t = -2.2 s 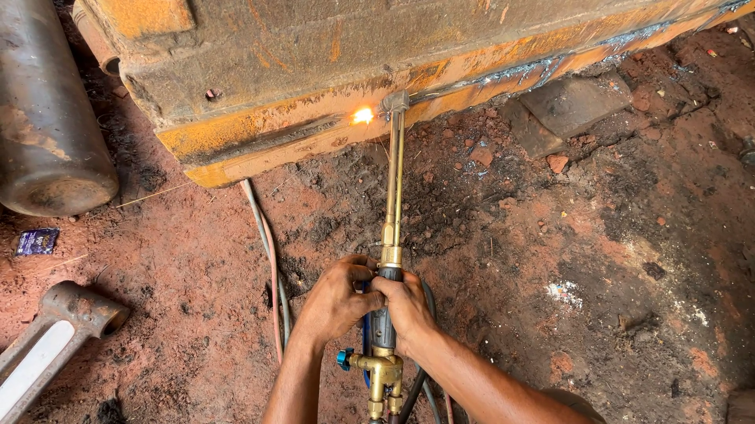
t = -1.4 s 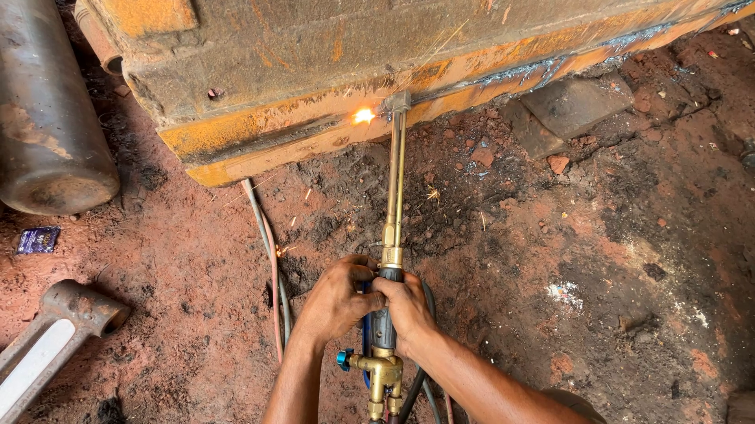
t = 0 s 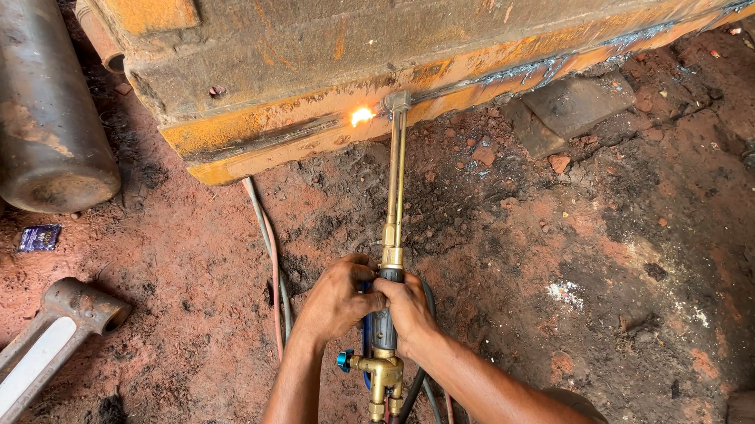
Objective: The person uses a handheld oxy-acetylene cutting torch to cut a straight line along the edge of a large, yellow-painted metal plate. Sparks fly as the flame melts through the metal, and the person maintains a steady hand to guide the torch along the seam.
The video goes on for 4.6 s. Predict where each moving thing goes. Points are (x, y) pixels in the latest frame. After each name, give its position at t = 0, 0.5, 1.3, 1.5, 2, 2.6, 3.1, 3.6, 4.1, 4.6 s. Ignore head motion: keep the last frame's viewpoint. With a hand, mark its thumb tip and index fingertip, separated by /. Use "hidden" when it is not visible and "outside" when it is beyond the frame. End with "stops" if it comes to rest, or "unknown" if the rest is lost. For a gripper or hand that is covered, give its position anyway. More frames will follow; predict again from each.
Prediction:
left hand: (383, 300)/(377, 293) (384, 301)/(376, 292) (382, 306)/(375, 295) (380, 305)/(374, 291) (380, 304)/(375, 289) (379, 305)/(373, 291) (379, 305)/(375, 290) (372, 296)/(372, 282) (373, 271)/(369, 269) (377, 272)/(366, 264)

